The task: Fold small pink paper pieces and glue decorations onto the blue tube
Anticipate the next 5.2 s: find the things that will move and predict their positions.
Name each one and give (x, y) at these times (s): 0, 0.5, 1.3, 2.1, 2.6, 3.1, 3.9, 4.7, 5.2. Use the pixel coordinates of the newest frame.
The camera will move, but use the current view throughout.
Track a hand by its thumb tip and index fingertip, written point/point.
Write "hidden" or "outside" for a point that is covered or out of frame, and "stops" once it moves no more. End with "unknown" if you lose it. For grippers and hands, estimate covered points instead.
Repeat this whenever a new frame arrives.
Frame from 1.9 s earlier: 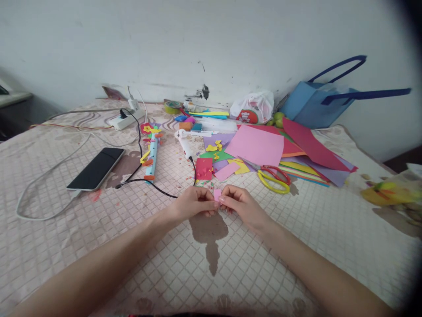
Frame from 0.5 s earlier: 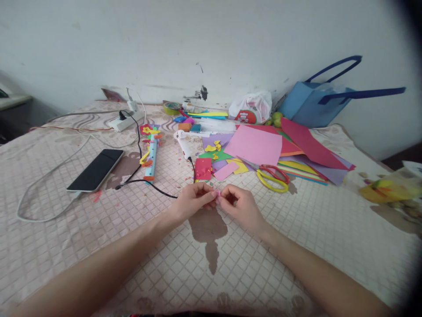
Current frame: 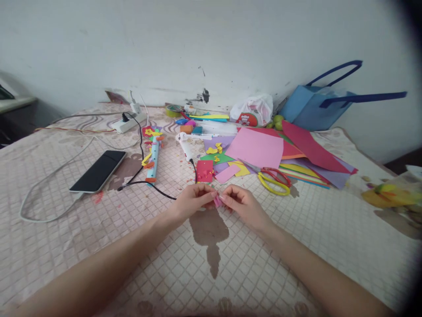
small folded pink paper piece: (218, 200) (216, 203) (217, 204) (219, 198) (218, 194) (219, 191) (217, 193) stops
left hand: (219, 194)/(218, 196) (221, 199)/(218, 197) (220, 199)/(217, 195) (213, 197)/(218, 194) (211, 195)/(214, 193) stops
right hand: (221, 196)/(225, 202) (217, 202)/(221, 199) (217, 202)/(221, 198) (227, 195)/(221, 193) (224, 197)/(223, 193) (224, 193)/(226, 195) (221, 196)/(225, 189) (221, 194)/(220, 199) (220, 196)/(222, 200)

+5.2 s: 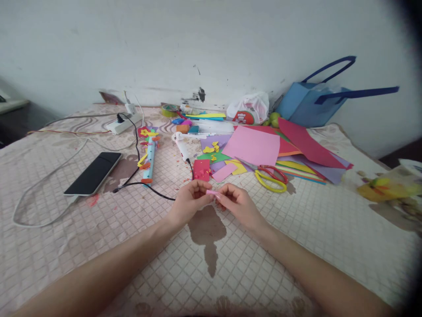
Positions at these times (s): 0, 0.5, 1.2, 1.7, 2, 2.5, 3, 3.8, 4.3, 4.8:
small folded pink paper piece: (212, 193) (213, 195) (213, 193) (212, 193) (215, 197) (216, 206) (218, 204) (215, 195) stops
left hand: (217, 196)/(211, 189) (217, 199)/(213, 190) (217, 196)/(213, 199) (217, 195)/(212, 199) (218, 197)/(212, 202) (220, 207)/(214, 211) (219, 200)/(213, 207) (220, 201)/(213, 207) (222, 205)/(214, 209) (222, 210)/(215, 209)
right hand: (216, 195)/(218, 200) (217, 198)/(220, 204) (217, 196)/(221, 201) (216, 196)/(220, 203) (220, 193)/(220, 204) (218, 208)/(220, 211) (219, 201)/(224, 208) (218, 195)/(223, 203) stops

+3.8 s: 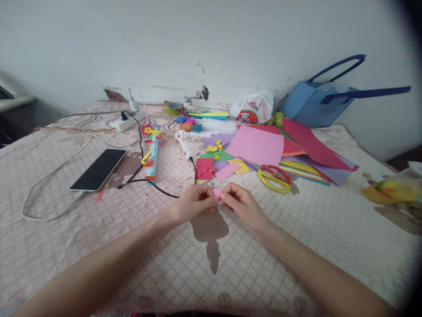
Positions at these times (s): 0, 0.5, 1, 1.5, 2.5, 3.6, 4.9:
left hand: (222, 200)/(215, 205) (225, 204)/(217, 207) (225, 209)/(217, 207) (223, 204)/(215, 208) (215, 188)/(216, 198) (220, 192)/(217, 199) (219, 194)/(217, 196)

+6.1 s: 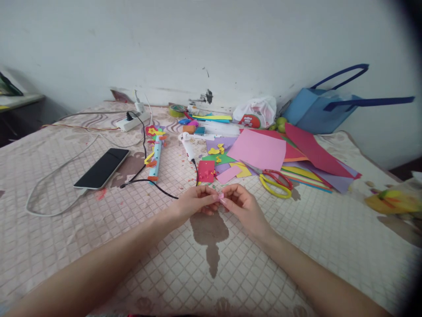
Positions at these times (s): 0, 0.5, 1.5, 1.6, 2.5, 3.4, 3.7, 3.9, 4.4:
left hand: (222, 197)/(219, 198) (219, 196)/(216, 192) (220, 197)/(215, 189) stops

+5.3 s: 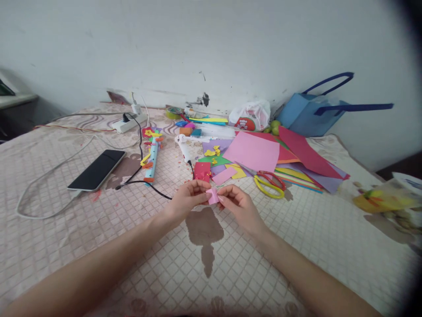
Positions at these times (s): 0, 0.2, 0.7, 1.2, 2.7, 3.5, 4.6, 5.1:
right hand: (220, 196)/(220, 196) (220, 197)/(218, 196) (217, 200)/(217, 199) stops

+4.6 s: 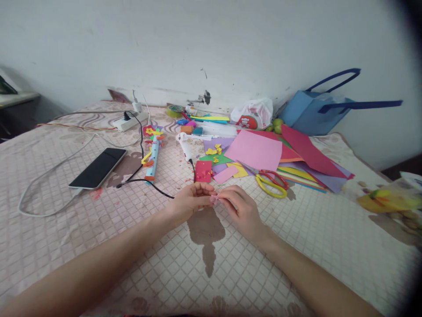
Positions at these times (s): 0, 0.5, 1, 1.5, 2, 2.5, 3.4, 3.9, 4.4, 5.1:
left hand: (218, 200)/(214, 191) (216, 200)/(214, 188) (219, 201)/(215, 193) (217, 202)/(216, 200) (212, 201)/(215, 202) (211, 201)/(215, 205) (212, 204)/(214, 207) (215, 208)/(217, 203) (212, 203)/(215, 204) (216, 201)/(215, 204)
right hand: (224, 199)/(217, 199) (224, 200)/(216, 200) (223, 201)/(218, 201) (223, 202)/(218, 204) (221, 204)/(218, 204) (221, 204)/(218, 206) (220, 205)/(218, 208) (221, 205)/(220, 208) (221, 204)/(220, 207) (220, 201)/(220, 204)

